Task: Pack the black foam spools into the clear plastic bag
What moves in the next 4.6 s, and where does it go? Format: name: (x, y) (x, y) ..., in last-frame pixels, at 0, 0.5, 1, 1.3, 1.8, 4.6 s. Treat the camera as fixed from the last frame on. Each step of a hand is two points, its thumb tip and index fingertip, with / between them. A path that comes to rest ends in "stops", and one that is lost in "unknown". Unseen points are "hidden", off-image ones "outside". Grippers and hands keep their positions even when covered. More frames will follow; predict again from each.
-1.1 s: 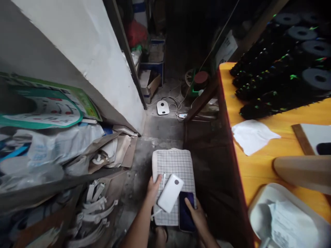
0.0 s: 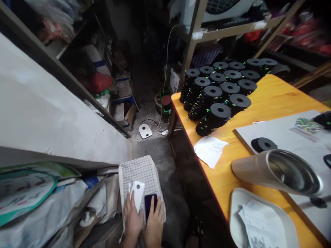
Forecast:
white power bank: (137, 196) (149, 204) hidden hidden hidden hidden
dark smartphone: (151, 205) (233, 233) outside outside outside outside
black foam spool: (327, 161) (327, 161) (327, 161) (327, 161) outside hidden
left hand: (136, 203)/(131, 190) (146, 211)/(134, 195) outside outside outside unknown

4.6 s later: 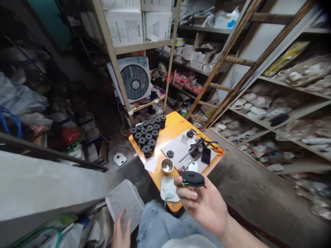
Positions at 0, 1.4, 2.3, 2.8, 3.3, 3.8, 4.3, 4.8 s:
black foam spool: (192, 179) (202, 210) (184, 217) (196, 216) (201, 208) (206, 205) (209, 207) (211, 207)
left hand: (130, 214)/(126, 204) (217, 218)/(214, 209) (187, 218)/(175, 214) (206, 231)/(186, 223) (202, 214)/(190, 204) (221, 211)/(200, 193) (223, 212)/(203, 194) (223, 210)/(204, 193)
right hand: (194, 173)/(181, 170) (225, 205)/(218, 207) (236, 221)/(233, 224) (238, 217)/(234, 221) (238, 207)/(232, 214) (237, 203)/(232, 211) (241, 207)/(237, 214) (249, 209)/(247, 218)

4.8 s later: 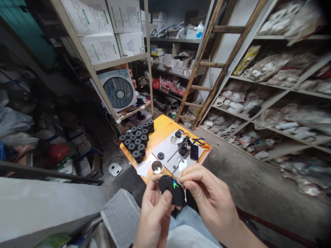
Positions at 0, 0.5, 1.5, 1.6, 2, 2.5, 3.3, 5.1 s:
black foam spool: (171, 190) (173, 191) (171, 190) (170, 189) (165, 185) (166, 191) (171, 192) (149, 123)
left hand: (172, 188)/(166, 180) (174, 189)/(168, 180) (172, 188)/(165, 180) (172, 187)/(164, 179) (169, 182)/(159, 178) (170, 193)/(158, 189) (169, 195)/(166, 193) (129, 130)/(129, 133)
right hand: (188, 183)/(183, 189) (189, 184)/(185, 189) (188, 182)/(183, 189) (186, 181)/(182, 187) (176, 188)/(177, 165) (180, 196)/(179, 187) (181, 195)/(179, 182) (147, 123)/(151, 124)

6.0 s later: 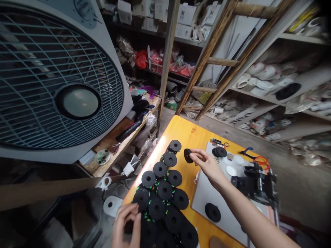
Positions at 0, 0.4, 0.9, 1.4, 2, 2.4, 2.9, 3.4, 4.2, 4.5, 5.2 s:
black foam spool: (189, 156) (193, 161) (205, 168) (209, 174) (203, 175) (199, 172) (197, 171) (188, 170) (184, 173) (186, 171) (178, 172)
black foam spool: (170, 159) (170, 159) (164, 153) (162, 155) (170, 157) stops
left hand: (141, 213)/(136, 207) (175, 167)/(170, 148) (170, 157)/(165, 146) (173, 159)/(165, 149) (175, 164)/(170, 159) (174, 165)/(171, 154) (173, 166)/(177, 152) (191, 180)/(185, 159) (184, 180)/(183, 162) (185, 182)/(181, 159) (184, 179)/(176, 162)
right hand: (190, 154)/(190, 153) (196, 161)/(195, 159) (211, 168)/(206, 166) (216, 175)/(210, 173) (209, 176)/(205, 174) (204, 172)/(201, 170) (206, 170)/(199, 168) (201, 170)/(191, 168) (192, 178)/(186, 169) (190, 181)/(188, 171) (188, 179)/(182, 172)

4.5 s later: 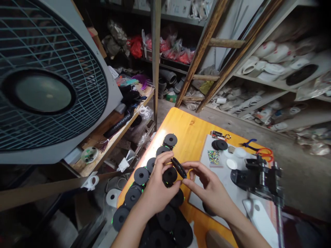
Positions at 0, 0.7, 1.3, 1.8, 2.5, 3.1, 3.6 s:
black foam spool: (179, 167) (170, 169) (170, 168) (174, 138) (172, 139) (170, 138) (170, 123)
stack of black foam spools: (170, 142) (170, 142) (170, 142) (170, 142) (170, 142) (170, 143) (170, 129)
left hand: (177, 180)/(173, 156) (175, 178)/(168, 159) (162, 160)/(173, 157) (137, 177)/(143, 170) (111, 189)/(116, 180) (176, 138)/(176, 132) (177, 122)/(176, 119)
right hand: (183, 179)/(181, 167) (180, 177)/(174, 169) (175, 178)/(171, 171) (174, 131)/(171, 133) (177, 128)/(175, 125) (168, 150)/(170, 140) (168, 137)/(171, 127)

